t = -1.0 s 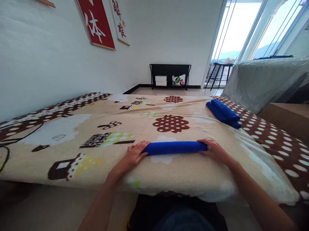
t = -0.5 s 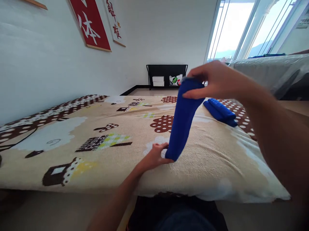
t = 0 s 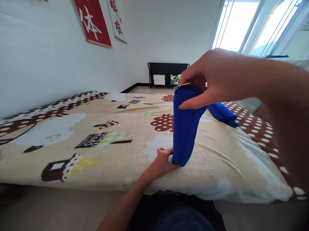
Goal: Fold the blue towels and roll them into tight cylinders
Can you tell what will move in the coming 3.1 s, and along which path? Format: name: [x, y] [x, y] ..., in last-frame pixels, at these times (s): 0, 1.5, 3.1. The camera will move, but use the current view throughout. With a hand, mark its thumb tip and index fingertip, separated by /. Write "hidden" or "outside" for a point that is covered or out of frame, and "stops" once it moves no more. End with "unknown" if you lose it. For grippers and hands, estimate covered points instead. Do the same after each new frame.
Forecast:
rolled blue towel: [186, 125] hidden [198, 108]
left hand: [181, 168]/[180, 156] [186, 174]/[188, 156] [30, 193]/[37, 193]

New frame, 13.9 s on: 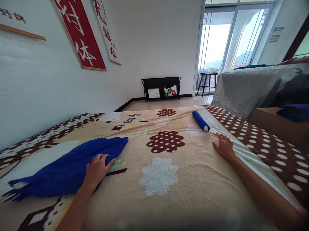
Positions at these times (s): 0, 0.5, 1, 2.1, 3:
blue towel: hidden [96, 164] hidden [169, 193] [173, 183]
left hand: [113, 160]/[109, 157] [99, 156]/[96, 156] unknown
right hand: [214, 141]/[217, 133] [225, 149]/[226, 142] [180, 200]/[172, 168] [177, 186]/[178, 192] [237, 156]/[223, 149]

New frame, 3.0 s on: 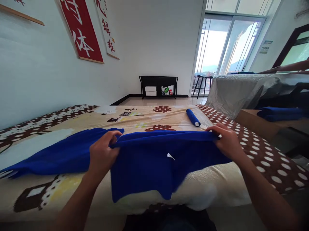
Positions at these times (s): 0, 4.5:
left hand: [118, 143]/[122, 136] [119, 146]/[117, 145]
right hand: [216, 139]/[206, 134] [209, 136]/[210, 134]

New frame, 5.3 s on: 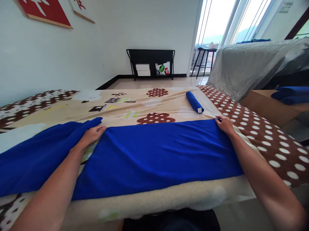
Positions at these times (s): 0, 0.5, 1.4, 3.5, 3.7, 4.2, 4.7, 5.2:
left hand: [107, 127]/[105, 128] [108, 126]/[106, 127] [165, 132]/[164, 124] [77, 196]/[69, 181] [144, 166]/[147, 148] [126, 170]/[125, 156] [120, 170]/[121, 151] [153, 135]/[152, 128]
right hand: [215, 120]/[215, 118] [217, 116]/[217, 116] [171, 131]/[170, 124] unknown

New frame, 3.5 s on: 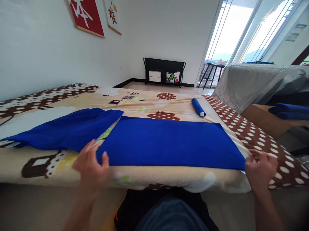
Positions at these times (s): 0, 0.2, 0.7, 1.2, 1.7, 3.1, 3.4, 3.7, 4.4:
left hand: [107, 152]/[103, 141] [154, 142]/[157, 130] [137, 147]/[136, 137] [135, 143]/[137, 129] [160, 127]/[160, 122] [104, 166]/[104, 150] [98, 170]/[103, 156] [164, 124]/[165, 122] [174, 120]/[173, 119]

